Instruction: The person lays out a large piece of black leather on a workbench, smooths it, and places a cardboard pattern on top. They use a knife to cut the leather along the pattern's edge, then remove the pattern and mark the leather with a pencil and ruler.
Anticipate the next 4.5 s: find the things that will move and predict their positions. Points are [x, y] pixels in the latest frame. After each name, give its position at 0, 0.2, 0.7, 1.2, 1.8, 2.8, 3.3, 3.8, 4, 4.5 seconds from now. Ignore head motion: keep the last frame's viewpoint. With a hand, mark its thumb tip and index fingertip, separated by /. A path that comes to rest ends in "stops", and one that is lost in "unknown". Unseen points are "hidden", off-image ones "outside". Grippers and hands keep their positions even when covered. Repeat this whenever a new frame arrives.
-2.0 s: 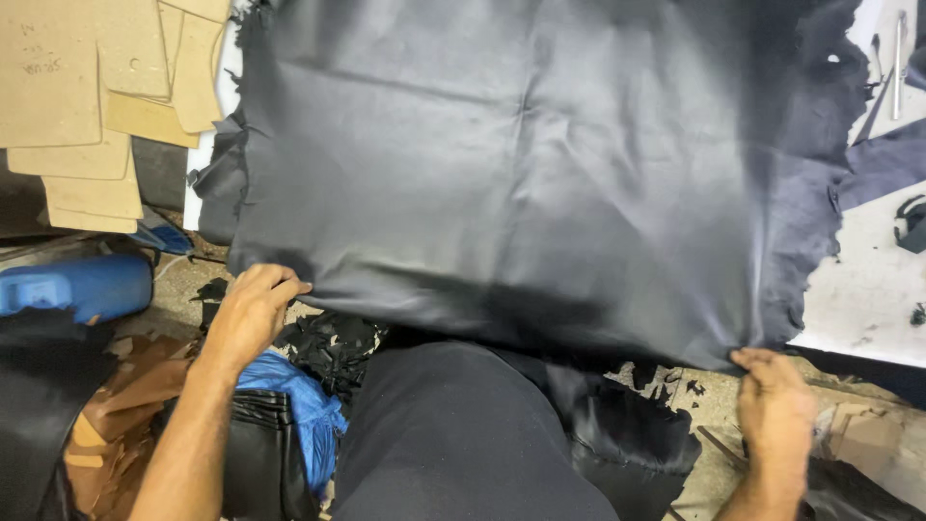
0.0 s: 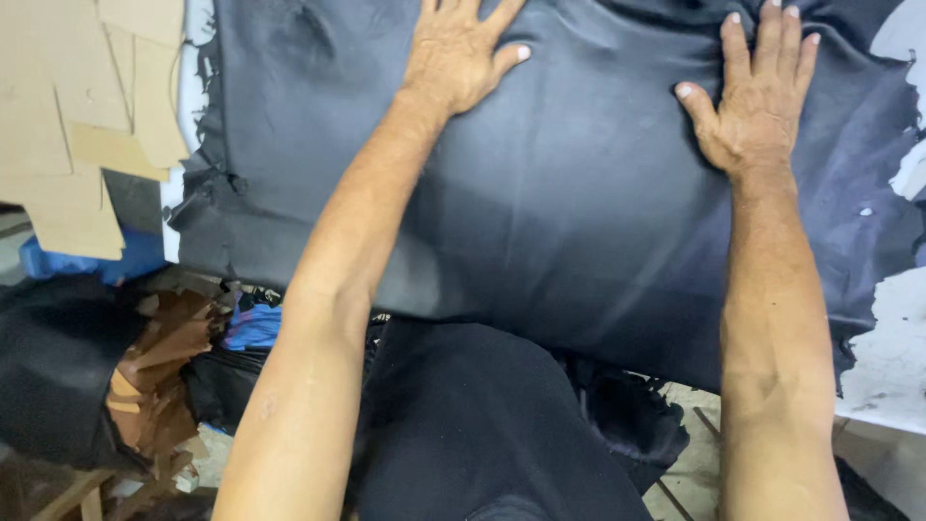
black leather hide: [550, 166] [540, 164] [524, 176] [514, 252] [531, 275] [462, 379] [488, 371] [490, 390] [487, 308] [509, 248]
left hand: [529, 54]/outside [521, 198]/[521, 121] [197, 280]/[169, 263] [294, 259]/[293, 242] [286, 379]/[291, 356] [208, 464]/[203, 425] [171, 503]/[165, 450] [150, 511]/[142, 448] [219, 407]/[209, 387] [481, 389]/[492, 336]
right hand: [678, 94]/[733, 26] [686, 72]/[746, 2] [608, 209]/[662, 158] [771, 460]/[789, 446] [649, 440]/[642, 423] [679, 506]/[670, 445] [664, 488]/[654, 458] outside/[661, 486] [613, 468]/[614, 458] [474, 383]/[506, 355]

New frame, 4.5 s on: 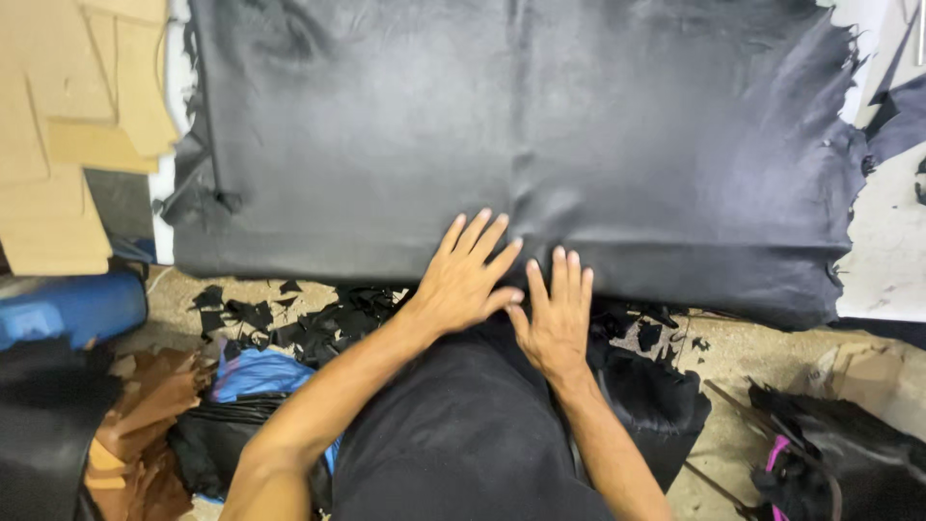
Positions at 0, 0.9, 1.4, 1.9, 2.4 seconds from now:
black leather hide: [514, 152] [510, 118] [497, 116] [528, 120] [538, 124]
left hand: [519, 291]/[518, 234] [505, 34]/outside [577, 259]/[608, 194] [532, 149]/[507, 63] [531, 160]/[505, 67]
right hand: [508, 304]/[533, 262] [626, 36]/outside [625, 17]/outside [639, 9]/outside [636, 10]/outside

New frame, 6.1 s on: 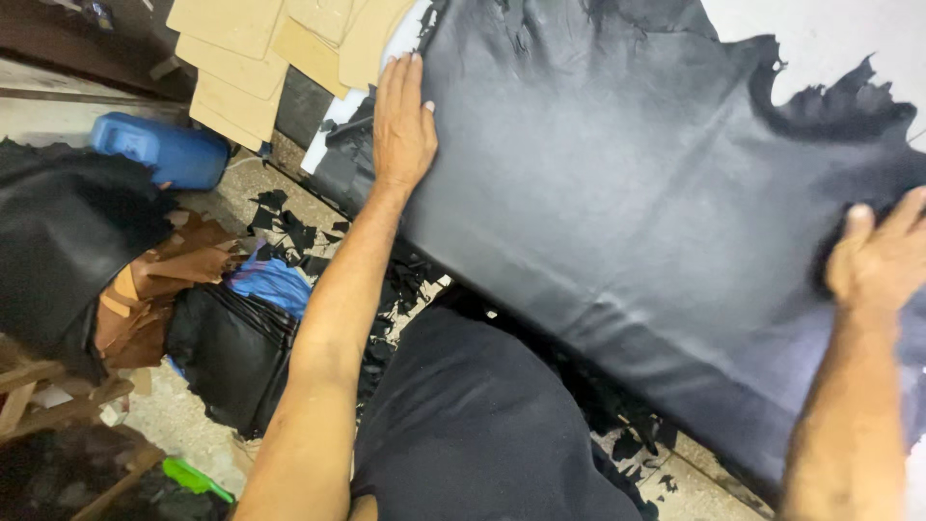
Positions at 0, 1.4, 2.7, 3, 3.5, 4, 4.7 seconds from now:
black leather hide: [622, 217] [662, 258] [614, 350] [571, 411] [469, 512] [302, 411] [293, 365]
left hand: [428, 104]/[418, 57] [429, 273]/[416, 272] [359, 373]/[355, 344] [442, 392]/[425, 338] [428, 396]/[436, 407] [323, 357]/[339, 382] [225, 352]/[243, 353]

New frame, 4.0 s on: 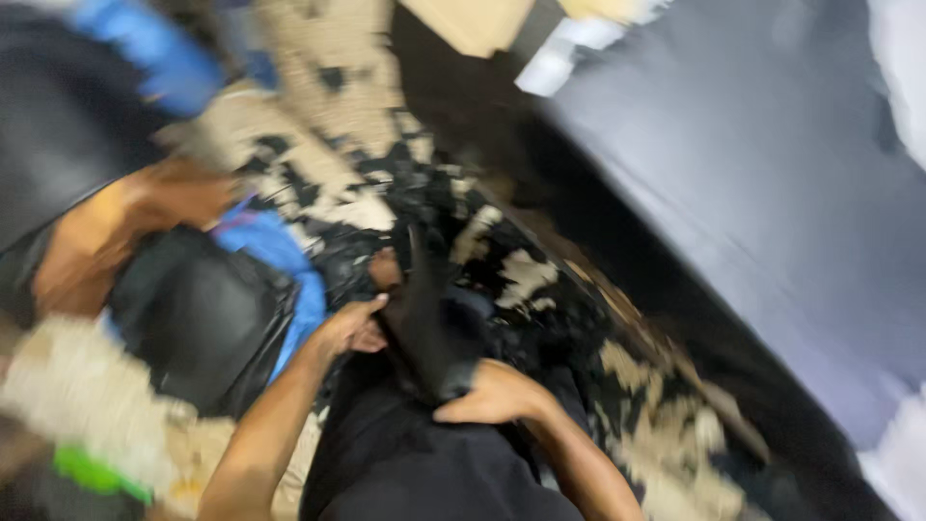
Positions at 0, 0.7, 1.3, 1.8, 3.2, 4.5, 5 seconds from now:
black leather hide: [431, 330] [380, 287] [146, 114] stops
left hand: [386, 296]/[393, 327] [277, 277]/[294, 281] [230, 343]/[224, 355] [310, 398]/[300, 401] outside [859, 92]/[886, 76] unknown
right hand: [445, 418]/[444, 389] [480, 249]/[477, 236] [370, 306]/[372, 288] [530, 326]/[535, 318] [823, 183]/[827, 184] [924, 232]/[906, 228] [812, 229]/[852, 171]

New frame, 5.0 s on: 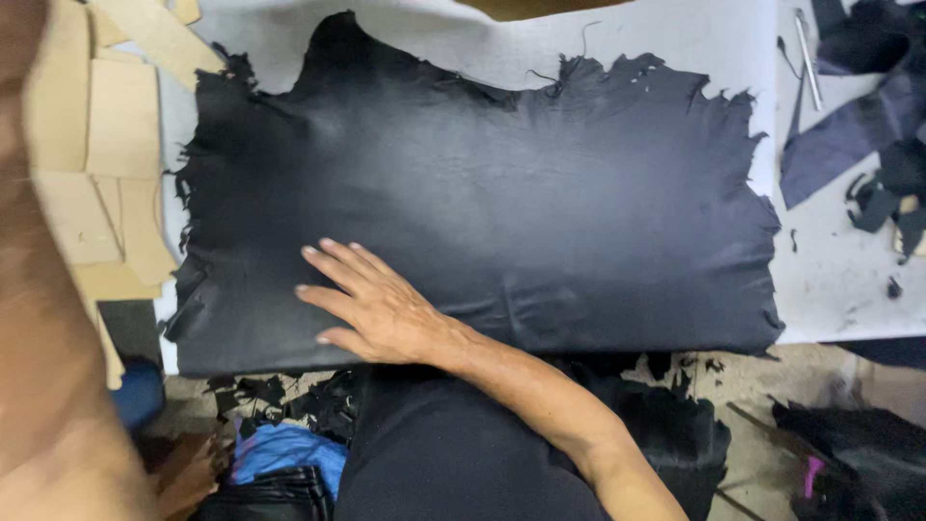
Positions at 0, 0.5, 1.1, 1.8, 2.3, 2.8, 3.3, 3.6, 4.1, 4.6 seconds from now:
large taped cardboard pattern: hidden hidden [42, 318] [343, 313] [419, 253] [548, 263] [347, 252] [342, 231] [366, 273] [380, 233]
right hand: [324, 337]/[302, 281] [611, 198]/[646, 155] [590, 246]/[597, 229] [578, 265]/[593, 235] [608, 264]/[620, 224] [659, 292]/[684, 241] [520, 313]/[538, 275] [519, 300]/[533, 263] [525, 343]/[550, 308] [535, 249]/[568, 200]

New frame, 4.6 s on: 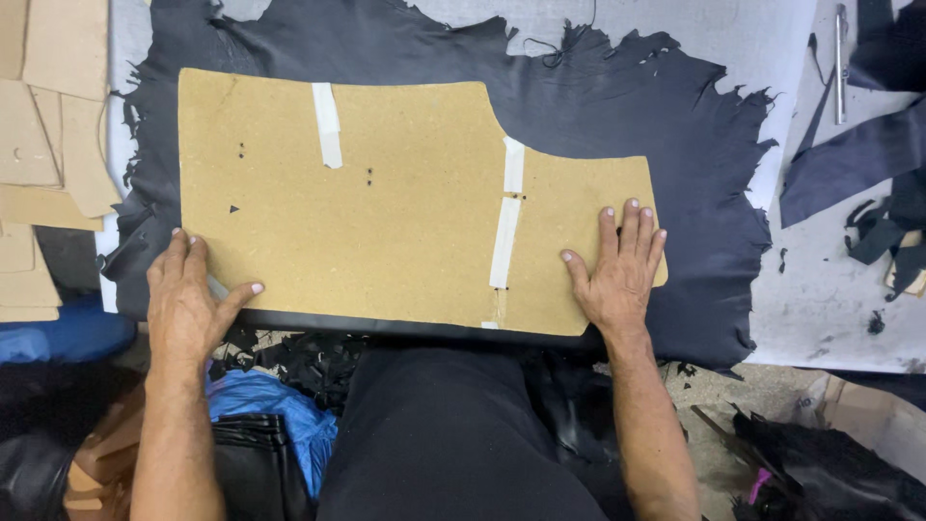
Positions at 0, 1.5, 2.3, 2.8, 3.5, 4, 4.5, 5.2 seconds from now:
large taped cardboard pattern: [412, 210] [460, 192] [393, 185] [397, 205] [402, 193] [364, 190] [491, 186] [384, 187]
left hand: [259, 288]/[192, 239] [344, 362]/[350, 340] [228, 278]/[198, 242] [234, 274]/[209, 237] [237, 277]/[207, 245] [170, 291]/[144, 240] [416, 354]/[424, 333] [197, 294]/[172, 261]
right hand: [564, 255]/[610, 212] [558, 254]/[621, 195] [552, 244]/[619, 186] [544, 267]/[621, 229] [553, 239]/[616, 195] [535, 248]/[597, 191] [594, 239]/[601, 201] [551, 241]/[617, 181]

